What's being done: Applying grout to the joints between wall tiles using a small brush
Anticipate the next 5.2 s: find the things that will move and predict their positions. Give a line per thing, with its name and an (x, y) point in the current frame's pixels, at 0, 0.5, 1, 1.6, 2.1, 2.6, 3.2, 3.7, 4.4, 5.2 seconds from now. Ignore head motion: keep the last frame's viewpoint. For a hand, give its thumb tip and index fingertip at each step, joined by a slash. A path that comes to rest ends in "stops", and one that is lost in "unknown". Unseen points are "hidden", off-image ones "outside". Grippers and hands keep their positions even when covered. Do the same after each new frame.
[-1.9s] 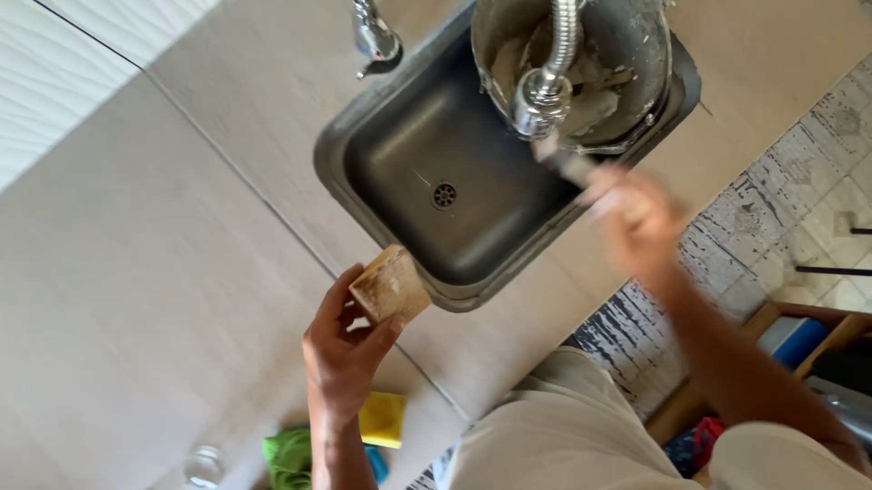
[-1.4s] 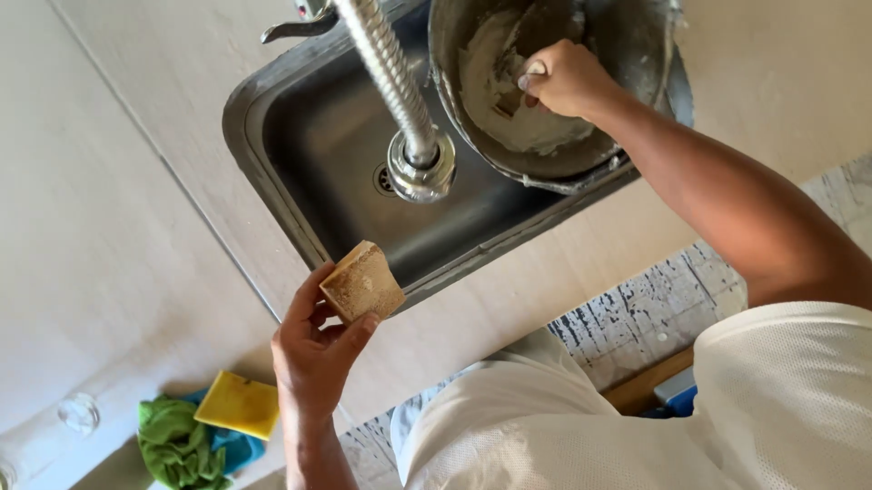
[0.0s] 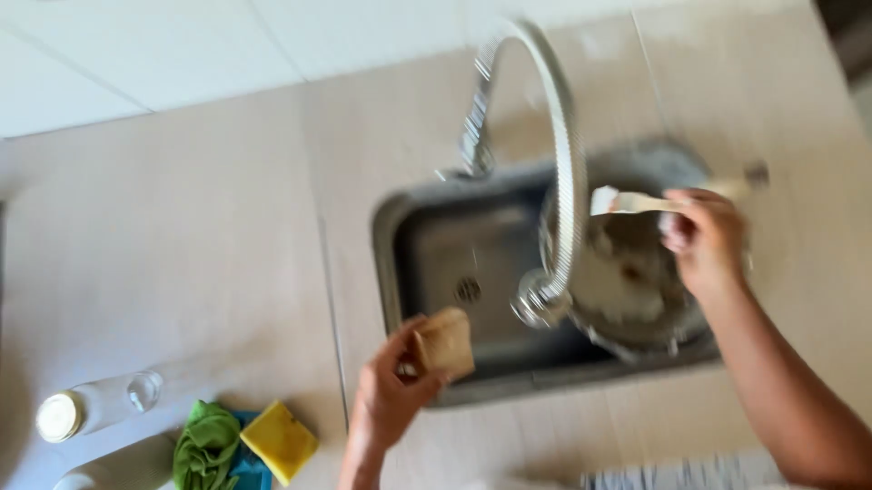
small wooden-handled paintbrush: (640, 203) outside outside outside outside outside outside outside hidden hidden
tan grout-stained sponge: (444, 346) (410, 338) (404, 333) (400, 328) (399, 330) (402, 334) (402, 338) (404, 337) (411, 335) (412, 334)
left hand: (443, 375)/(424, 321) (412, 363)/(390, 317) (411, 356)/(381, 314) (406, 352)/(380, 308) (405, 357)/(378, 311) (410, 361)/(380, 315) (408, 361)/(382, 318) (407, 362)/(383, 320) (416, 360)/(390, 317) (417, 361)/(394, 317)
right hand: (677, 203)/(671, 196) outside outside outside outside outside outside outside outside unknown

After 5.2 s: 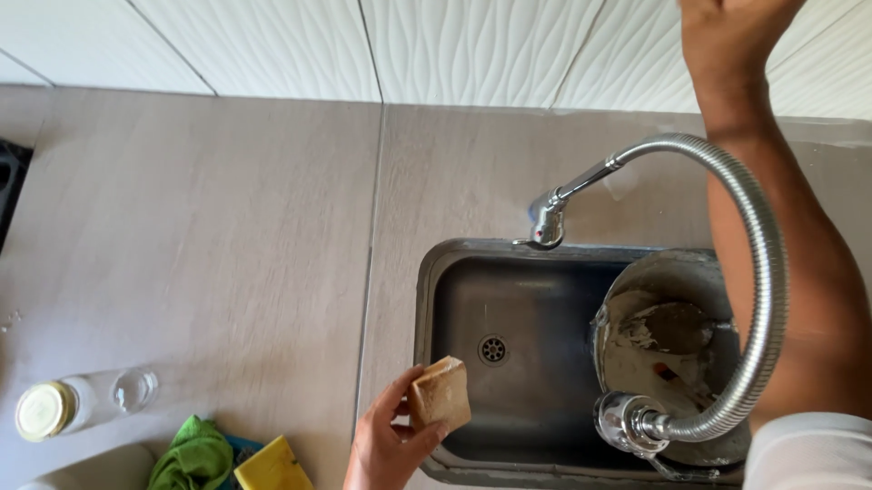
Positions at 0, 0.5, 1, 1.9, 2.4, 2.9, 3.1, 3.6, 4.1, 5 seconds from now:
small wooden-handled paintbrush: hidden hidden (649, 361) (627, 352) (583, 282) (521, 185) (490, 134) (559, 132) (518, 126) (537, 115)
tan grout-stained sponge: (441, 395) (461, 391) (462, 428) (480, 454) (422, 448) (321, 419) (296, 405) (315, 390) stops
left hand: (443, 427)/(425, 370) (458, 424)/(442, 368) (455, 464)/(447, 394) outside/(461, 419) (406, 483)/(418, 405) (298, 459)/(323, 385) (282, 438)/(298, 371) (301, 420)/(314, 363) (300, 417)/(316, 359) (294, 418)/(310, 360)

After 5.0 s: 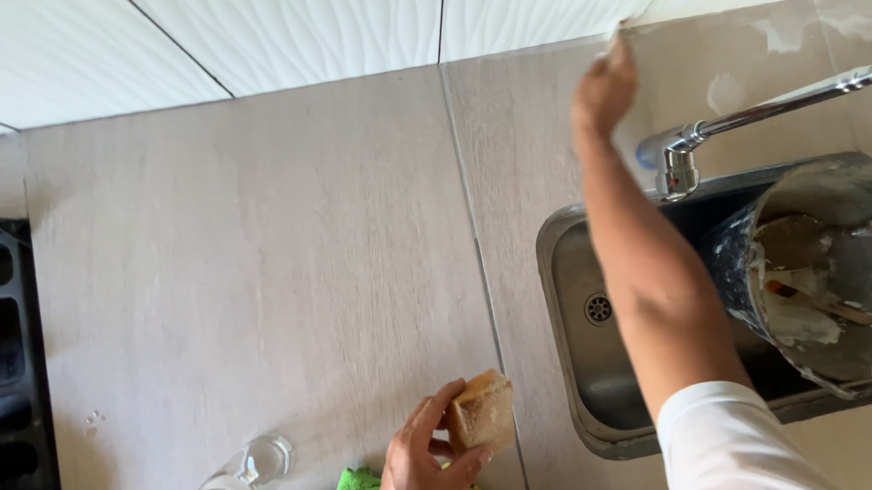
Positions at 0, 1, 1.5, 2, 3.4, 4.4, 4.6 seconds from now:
small wooden-handled paintbrush: (613, 41) (409, 78) (458, 64) (500, 68) hidden (684, 279) (586, 205)
tan grout-stained sponge: (481, 414) (463, 417) (463, 419) (467, 427) outside (525, 477) (502, 468)
left hand: (484, 451)/(463, 381) (467, 457)/(445, 386) (465, 459)/(441, 389) (468, 464)/(442, 395) outside/(487, 464) outside/(509, 441) outside/(484, 435)
right hand: (605, 60)/(620, 27) (420, 113)/(409, 95) (489, 69)/(485, 67) (520, 84)/(518, 79) (782, 306)/(774, 303) (722, 302)/(719, 287) (626, 223)/(619, 214)

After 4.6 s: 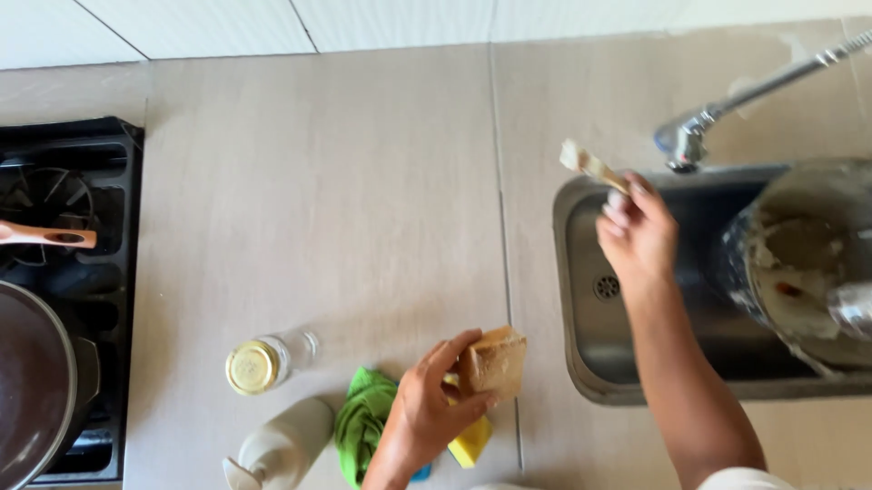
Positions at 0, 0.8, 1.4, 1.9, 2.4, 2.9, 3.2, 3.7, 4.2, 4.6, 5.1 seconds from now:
small wooden-handled paintbrush: (599, 170) (511, 49) (512, 45) (513, 45) (493, 46) (507, 34) (476, 9) outside outside outside (525, 52)
tan grout-stained sponge: (493, 363) (460, 341) (454, 340) (450, 339) (445, 339) (449, 341) (447, 342) (448, 345) (447, 348) (453, 349) (456, 348)
left hand: (490, 400)/(481, 337) (460, 370)/(447, 318) (454, 369)/(441, 315) (449, 370)/(438, 315) (444, 368)/(432, 317) (449, 369)/(436, 317) (448, 369)/(434, 318) (448, 375)/(433, 321) (449, 378)/(433, 323) (455, 379)/(438, 324) (454, 379)/(443, 324)
right hand: (634, 189)/(628, 179) (512, 57)/(518, 58) (507, 54)/(508, 47) (504, 61)/(507, 58) (487, 65)/(484, 64) (497, 53)/(493, 51) (475, 35)/(469, 36) (454, 25)/(444, 33) (462, 11)/(449, 14) (488, 0)/outside (521, 76)/(513, 65)

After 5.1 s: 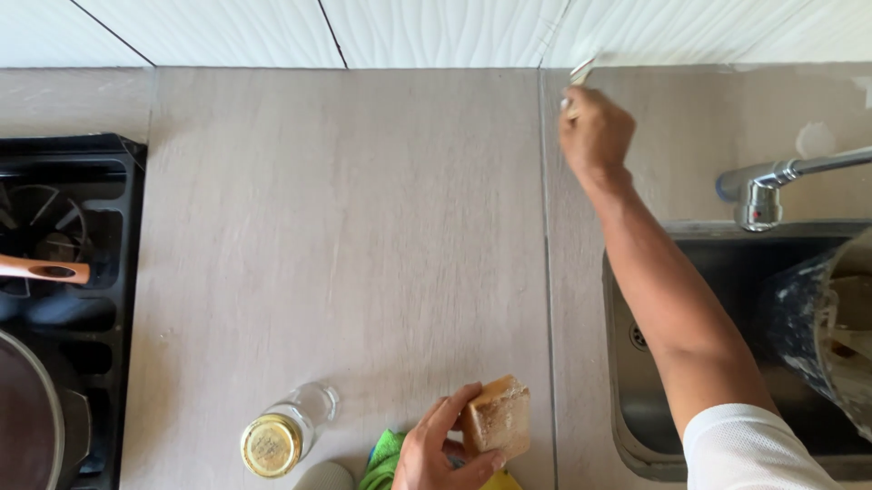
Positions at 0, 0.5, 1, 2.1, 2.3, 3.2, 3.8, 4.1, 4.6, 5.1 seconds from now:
small wooden-handled paintbrush: (578, 79) (554, 82) (590, 84) (568, 80) (562, 86) outside (763, 284) (771, 300) (807, 322) outside
tan grout-stained sponge: (496, 418) (491, 415) (502, 419) (494, 420) (503, 420) (542, 466) outside outside outside (596, 485)
left hand: (497, 458)/(479, 386) (491, 454)/(474, 383) (504, 458)/(486, 387) (497, 455)/(476, 385) (504, 457)/(487, 386) outside/(521, 423) outside/(530, 458) outside/(547, 460) outside/(572, 457) outside/(585, 447)
right hand: (569, 104)/(562, 93) (565, 91)/(560, 86) (603, 96)/(600, 92) (583, 89)/(590, 79) (576, 92)/(579, 87) outside (788, 302)/(774, 280) (792, 321)/(787, 291) (825, 331)/(817, 320) outside

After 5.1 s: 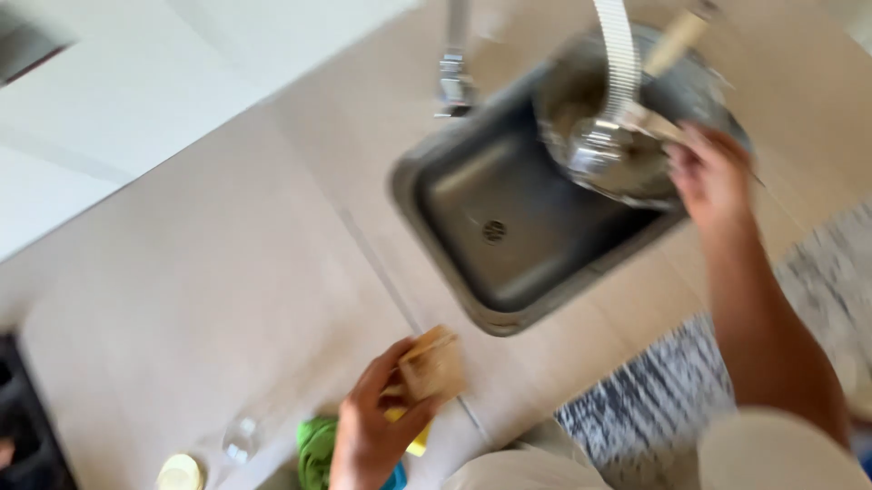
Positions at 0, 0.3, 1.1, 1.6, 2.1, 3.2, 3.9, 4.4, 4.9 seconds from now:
small wooden-handled paintbrush: (661, 128) (565, 210) (238, 68) (225, 47) (201, 26) (157, 29) (276, 93) (246, 28) hidden
tan grout-stained sponge: (432, 365) (414, 370) (360, 387) (349, 389) (352, 387) (352, 387) (361, 391) (352, 395) (353, 392)
left hand: (435, 402)/(413, 343) (415, 403)/(395, 345) (368, 410)/(343, 369) (354, 409)/(336, 370) (347, 408)/(340, 369) (339, 404)/(336, 371) (371, 417)/(344, 374) (359, 420)/(338, 374) (358, 420)/(341, 373)
right hand: (684, 134)/(685, 134) (593, 222)/(591, 206) (260, 89)/(246, 95) (247, 77)/(220, 76) (221, 59)/(192, 57) (199, 58)/(164, 58) (270, 94)/(268, 88) (242, 23)/(241, 41) unknown

